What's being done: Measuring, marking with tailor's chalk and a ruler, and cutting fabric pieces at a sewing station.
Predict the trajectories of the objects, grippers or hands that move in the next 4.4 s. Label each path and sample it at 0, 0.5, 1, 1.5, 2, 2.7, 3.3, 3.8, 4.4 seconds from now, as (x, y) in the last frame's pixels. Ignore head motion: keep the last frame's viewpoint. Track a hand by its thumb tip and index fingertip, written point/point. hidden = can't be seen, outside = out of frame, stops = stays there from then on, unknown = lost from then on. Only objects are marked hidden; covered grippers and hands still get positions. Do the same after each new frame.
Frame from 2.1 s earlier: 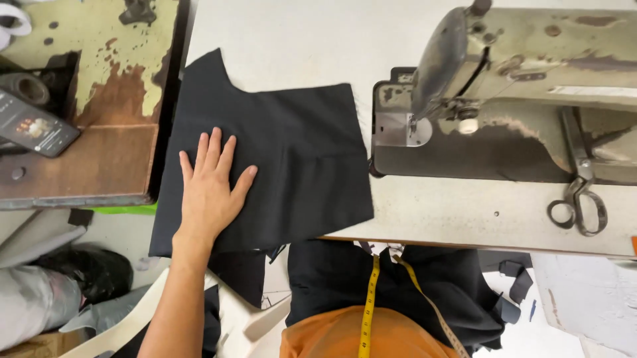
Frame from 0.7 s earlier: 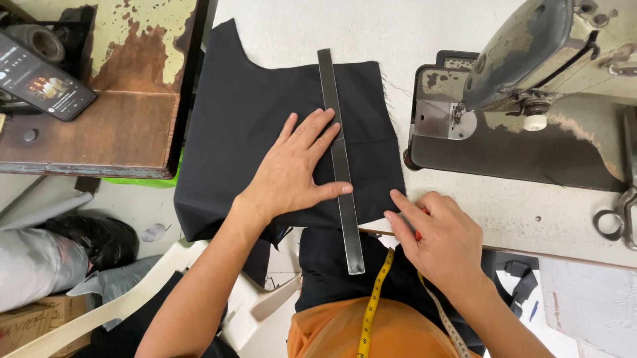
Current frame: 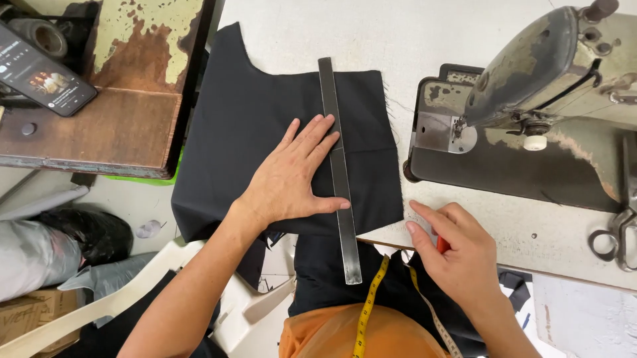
black fabric panel: (281, 147) (281, 147) (281, 147) (281, 147) (281, 147) (281, 147) (281, 147) (281, 147) (305, 156)
black ruler: (339, 170) (339, 166) (339, 166) (339, 166) (339, 166) (339, 166) (339, 166) (339, 166) (398, 185)
red tailor's chalk: (442, 243) (430, 218) (470, 209) (428, 234) (413, 199) (348, 129) (352, 149) (358, 180) (414, 294)
left hand: (351, 206)/(336, 132) (351, 205)/(336, 131) (351, 205)/(335, 131) (351, 204)/(335, 131) (352, 205)/(337, 132) (350, 204)/(333, 130) (351, 206)/(336, 132) (353, 205)/(335, 132) (405, 223)/(398, 150)
right hand: (412, 224)/(411, 205) (398, 202)/(397, 180) (457, 222)/(443, 195) (419, 231)/(400, 212) (413, 206)/(401, 192) (350, 127)/(358, 143) (353, 147)/(360, 164) (358, 179)/(367, 197) (405, 289)/(403, 300)

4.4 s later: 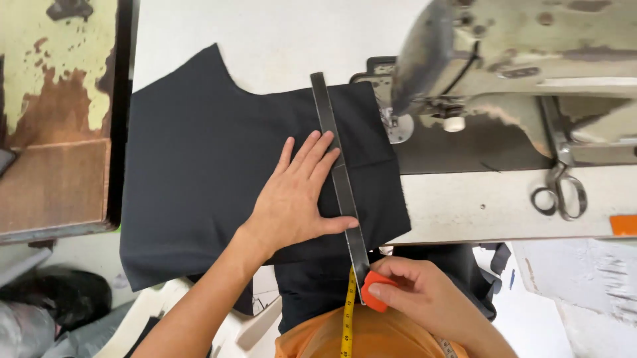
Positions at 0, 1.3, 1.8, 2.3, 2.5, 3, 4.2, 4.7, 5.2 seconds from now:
black ruler: (341, 187) (475, 171) stops
red tailor's chalk: (378, 291) (531, 338) (452, 342) (451, 278) (454, 203) (461, 190) stops
yellow measuring tape: (351, 288) (400, 293) (413, 310) (357, 225) (352, 221) (323, 231) (322, 221) (323, 220) (327, 219)
left hand: (358, 222)/(336, 151) (421, 307)/(384, 324) (423, 292)/(426, 292) (342, 170)/(336, 149) (343, 172)/(329, 175) (323, 210)/(318, 182) (321, 205)/(315, 170) stops
right hand: (371, 287)/(371, 299) (545, 348)/(531, 307) (413, 341)/outside (415, 276)/(412, 245) (432, 201)/(442, 174) (330, 216)/(329, 173) (325, 223)/(322, 166) stops

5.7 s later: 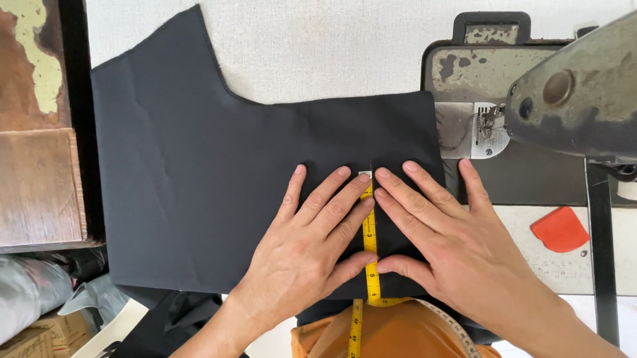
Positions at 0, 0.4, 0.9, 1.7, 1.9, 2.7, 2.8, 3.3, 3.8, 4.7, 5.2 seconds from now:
black ruler: (600, 219) (600, 219) (600, 219) (600, 219) (600, 219) (600, 219) (600, 219) (600, 219) (600, 219) (600, 219) (587, 243)
red tailor's chalk: (559, 230) (559, 230) (538, 239) (363, 160) (361, 170) (397, 283) (394, 283) (390, 282) (388, 286) outside (572, 324)
yellow measuring tape: (370, 249) (370, 249) (370, 249) (370, 249) (370, 249) (370, 249) (370, 249) (370, 249) (357, 251) (333, 272) (361, 316)
left hand: (380, 257)/(373, 197) (378, 257)/(378, 200) (381, 261)/(374, 205) (380, 261)/(370, 203) (379, 260)/(370, 205) (383, 302)/(370, 208) (384, 306)/(370, 208) (385, 306)/(369, 207) (365, 302)/(354, 209) (340, 309)/(322, 247) (343, 246)/(331, 220)
right hand: (376, 267)/(378, 188) (426, 259)/(434, 200) (537, 249)/(551, 246) (372, 166)/(355, 165) (373, 175)/(372, 169) (400, 297)/(385, 289) (396, 298)/(383, 289) (392, 293)/(384, 287) (392, 297)/(380, 289) outside/(628, 281) (582, 341)/(575, 346)

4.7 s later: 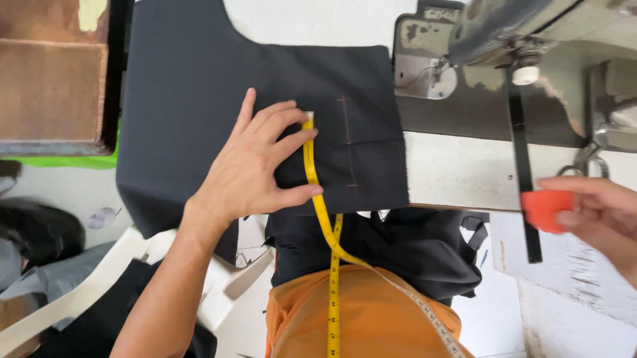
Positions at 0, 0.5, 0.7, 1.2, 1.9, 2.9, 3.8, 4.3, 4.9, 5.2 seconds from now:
black ruler: (520, 151) (506, 175) (460, 222) (334, 181) (333, 168) (335, 162) (332, 183) (335, 181) (329, 178) (329, 178)
red tailor's chalk: (546, 210) (499, 217) (476, 220) (425, 228) (434, 188) (385, 131) (375, 267) (436, 260) (413, 157) (429, 177)
yellow measuring tape: (315, 187) (333, 234) (355, 251) stops
left hand: (322, 189)/(311, 135) (326, 149)/(318, 124) (329, 144)/(319, 112) (339, 162)/(329, 108) (342, 171)/(325, 100) (344, 167)/(327, 99) (342, 174)/(324, 106) (341, 177)/(323, 104) (330, 174)/(326, 102) (330, 175)/(326, 102)
right hand: (555, 216)/(534, 185) (514, 263)/(510, 271) (482, 336)/(479, 337) (391, 212)/(389, 191) (407, 172)/(408, 150) (390, 118)/(373, 111) (341, 259)/(342, 276) (409, 259)/(399, 257) (382, 149)/(375, 128) (435, 192)/(417, 158)

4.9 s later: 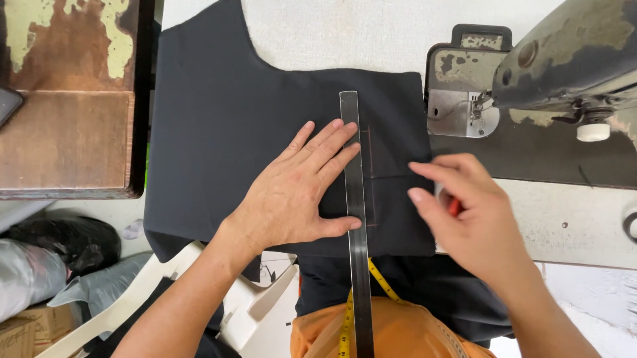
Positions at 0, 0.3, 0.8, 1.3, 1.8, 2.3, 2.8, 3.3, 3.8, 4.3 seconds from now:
black fabric panel: (287, 154) (287, 154) (287, 154) (287, 154) (287, 154) (287, 154) (287, 154) (287, 154) (290, 158) (261, 186)
black ruler: (357, 224) (357, 224) (357, 224) (357, 224) (357, 224) (357, 224) (357, 224) (357, 224) (592, 266) (572, 142)
red tailor's chalk: (454, 207) (472, 225) (440, 210) (379, 125) (379, 140) (396, 241) (380, 138) (409, 302) (594, 343) (571, 170)
left hand: (361, 223)/(357, 147) (361, 222)/(357, 146) (364, 223)/(359, 145) (362, 221)/(357, 144) (362, 222)/(358, 142) (364, 222)/(358, 144) (361, 223)/(357, 143) (366, 224)/(358, 145) (360, 157)/(341, 98) (285, 181)/(283, 170)
right hand: (419, 195)/(411, 172) (479, 243)/(457, 202) (438, 191)/(426, 187) (381, 129)/(379, 129) (379, 144)/(377, 146) (397, 241)/(398, 243) (379, 143)/(376, 145) (402, 303)/(394, 303) (588, 348)/(605, 291) (584, 183)/(603, 152)

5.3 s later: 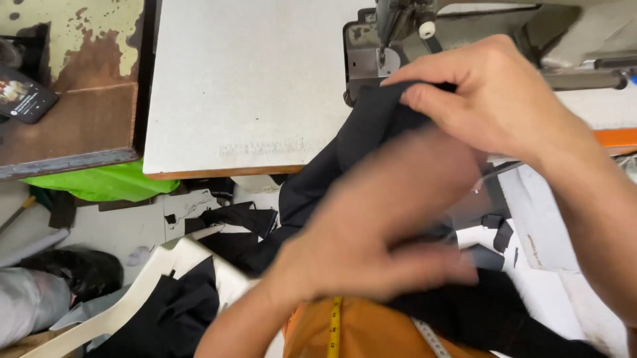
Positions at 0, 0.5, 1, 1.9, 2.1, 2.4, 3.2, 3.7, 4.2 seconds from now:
black fabric panel: (353, 149) (355, 111) (297, 71) (284, 47) (285, 44) (285, 46) (287, 59) stops
left hand: (458, 268)/(459, 202) (206, 53)/(214, 57) unknown

